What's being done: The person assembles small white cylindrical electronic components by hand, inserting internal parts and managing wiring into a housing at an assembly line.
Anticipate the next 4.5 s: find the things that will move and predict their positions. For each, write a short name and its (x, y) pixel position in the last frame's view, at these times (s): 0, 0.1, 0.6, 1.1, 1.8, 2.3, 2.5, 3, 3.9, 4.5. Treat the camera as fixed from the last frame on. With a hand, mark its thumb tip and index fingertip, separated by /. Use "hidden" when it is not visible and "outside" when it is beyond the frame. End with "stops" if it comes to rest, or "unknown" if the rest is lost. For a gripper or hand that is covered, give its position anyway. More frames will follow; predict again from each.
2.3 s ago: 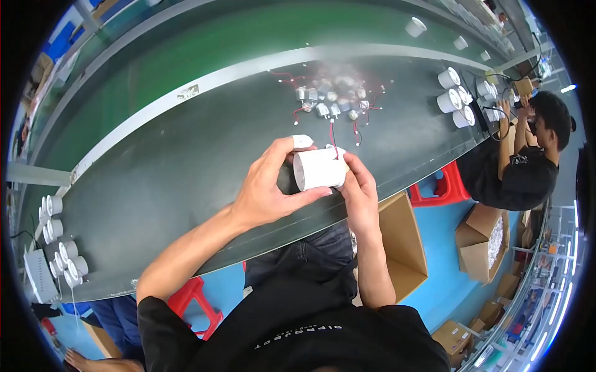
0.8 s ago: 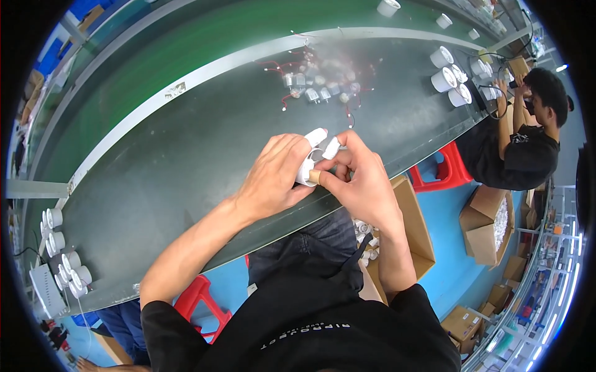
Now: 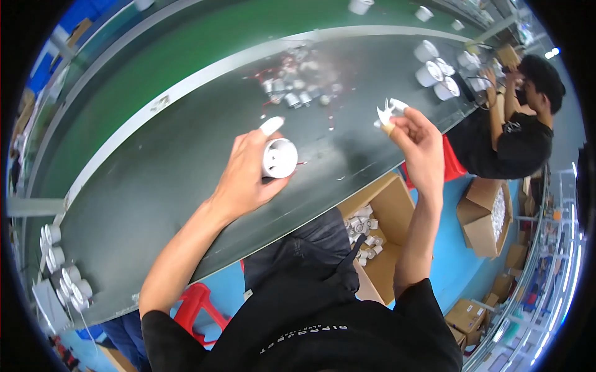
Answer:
white cylindrical fan housing: (278, 158) (271, 159) (268, 155) (271, 152) (277, 146) (281, 151) (282, 150) (281, 147) (280, 146) (282, 154)
white plastic impeller: (385, 114) (399, 100) (426, 92) (419, 95) (379, 87) stops
left hand: (286, 171)/(279, 119) (279, 170)/(269, 119) (280, 169)/(269, 122) (281, 165)/(274, 119) (265, 142)/(262, 116) (278, 154)/(267, 117) (276, 153)/(264, 118) (273, 147)/(262, 116) (268, 141)/(261, 114) (265, 145)/(267, 119)
right hand: (388, 126)/(392, 110) (402, 108)/(406, 99) (414, 87)/(428, 90) (413, 92)/(424, 90) (297, 160)/(304, 147) (298, 160)/(312, 157) (294, 161)/(318, 161) (299, 161)/(316, 143) (314, 158)/(333, 141) (327, 74)/(336, 63)

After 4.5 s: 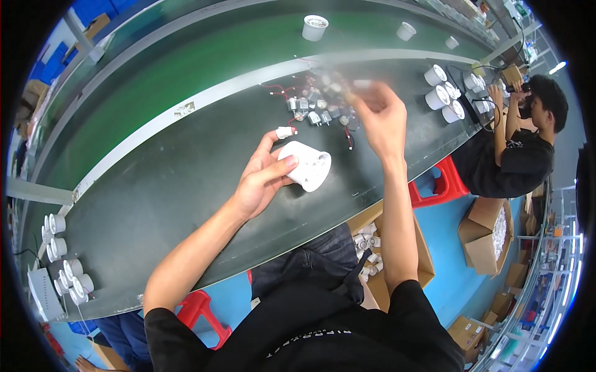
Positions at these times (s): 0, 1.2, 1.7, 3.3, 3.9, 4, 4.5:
white cylindrical fan housing: (437, 98) (437, 96) (420, 106) (307, 196) (308, 193) stops
left hand: (292, 156)/(292, 132) (311, 197)/(316, 185) (316, 196)/(318, 180) (307, 218)/(324, 161) (310, 214)/(319, 155) stops
right hand: (350, 95)/(358, 86) (443, 106)/(451, 95) (429, 113)/(434, 98) (324, 201)/(334, 202) (325, 195)/(328, 185) (323, 196)/(331, 188) (328, 196)/(337, 184)

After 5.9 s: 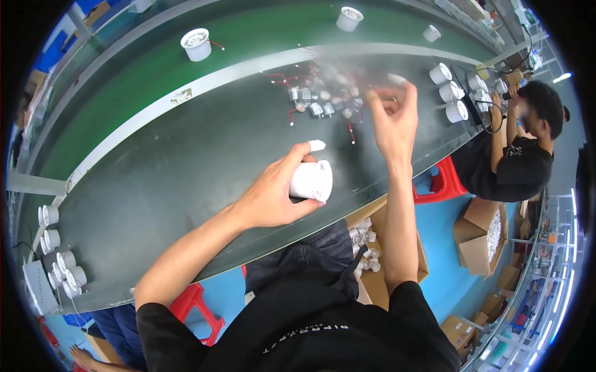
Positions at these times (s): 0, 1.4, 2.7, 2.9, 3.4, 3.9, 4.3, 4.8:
white cylindrical fan housing: (456, 112) (456, 112) (313, 179) (312, 186) stops
left hand: (318, 204)/(318, 145) (314, 200)/(321, 178) (321, 196)/(311, 139) (322, 204)/(316, 143) (321, 209)/(320, 144) (321, 210)/(318, 141) (322, 208)/(323, 148) (320, 206)/(321, 147)
right hand: (372, 91)/(392, 81) (358, 63)/(361, 66) (339, 181)/(338, 165) (334, 189)/(334, 177) (331, 186)/(344, 166) (337, 187)/(344, 170) (333, 183)/(351, 162) (333, 183)/(341, 168)

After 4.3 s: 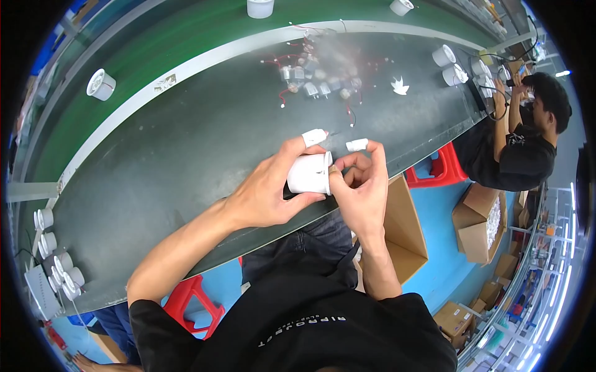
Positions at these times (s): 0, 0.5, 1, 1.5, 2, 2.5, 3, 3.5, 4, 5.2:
white cylindrical fan housing: (309, 174) (306, 173) (309, 176) (313, 173) (307, 160) (305, 164) (324, 186) hidden hidden hidden
white cylindrical fan housing: (443, 56) (443, 56) (443, 56) (443, 56) (443, 56) (443, 56) (443, 56) (443, 56) (442, 56) (313, 131)
left hand: (317, 197)/(317, 133) (316, 195)/(316, 132) (310, 195)/(326, 146) (311, 194)/(328, 147) (315, 188)/(311, 124) (316, 190)/(312, 125) (319, 214)/(322, 146) (316, 201)/(321, 159) (318, 202)/(320, 174) (308, 166)/(301, 119)
right hand: (330, 170)/(349, 147) (329, 171)/(338, 154) (336, 181)/(347, 151) (331, 178)/(347, 156) (378, 155)/(397, 142) (361, 52)/(374, 43) (340, 201)/(369, 158) (438, 168)/(448, 168) (433, 56)/(452, 55) (332, 160)/(337, 116)

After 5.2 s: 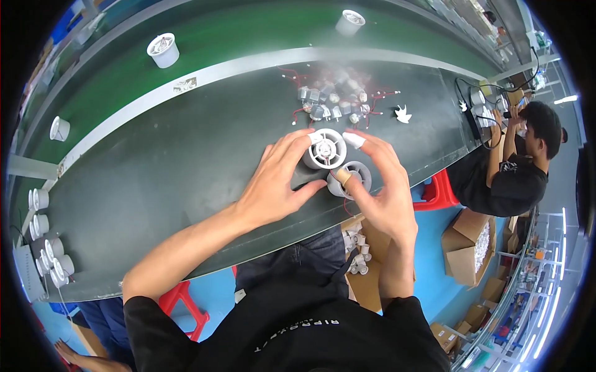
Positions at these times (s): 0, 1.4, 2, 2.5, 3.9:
white cylindrical fan housing: (325, 150) (322, 162) (313, 160) (319, 157) (324, 159)
small motor with red wires: (326, 149) (323, 162) (316, 159) (321, 156) hidden
left hand: (316, 182)/(315, 138) (317, 183)/(308, 130) (309, 177)/(303, 131) (293, 165)/(288, 130) (304, 161)/(300, 153)
right hand: (340, 178)/(348, 139) (332, 163)/(333, 149) (337, 164)/(344, 152) (330, 158)/(337, 143) (331, 170)/(329, 160)

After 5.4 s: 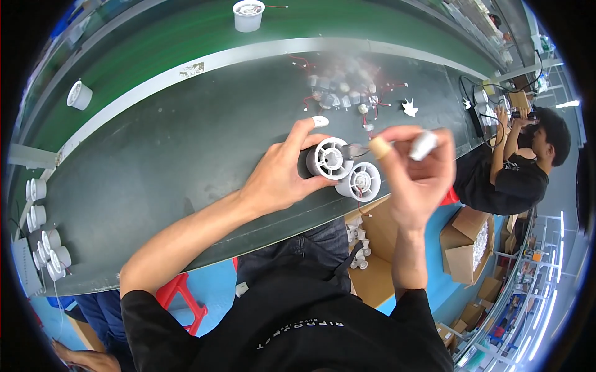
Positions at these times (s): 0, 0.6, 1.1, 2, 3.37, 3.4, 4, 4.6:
white cylindrical fan housing: (331, 159) (333, 159) (386, 173) hidden hidden hidden hidden hidden
white cylindrical fan housing: (359, 181) (359, 181) (359, 181) (361, 183) (344, 181) (341, 184) (334, 177) (337, 176)
small motor with red wires: (362, 181) (362, 181) (361, 182) (358, 183) hidden hidden (336, 176) (341, 176)
left hand: (335, 184)/(324, 122) (335, 181)/(330, 126) (336, 198)/(339, 151) (339, 211)/(338, 154) (326, 197)/(346, 146) (328, 199)/(349, 149) (337, 198)/(337, 136) (340, 197)/(341, 137)
right hand: (376, 143)/(410, 143) (390, 82)/(408, 69) (375, 188)/(406, 148) (360, 203)/(363, 175) (344, 187)/(349, 177) (340, 189)/(346, 181) (352, 182)/(361, 172) (360, 177)/(385, 174)

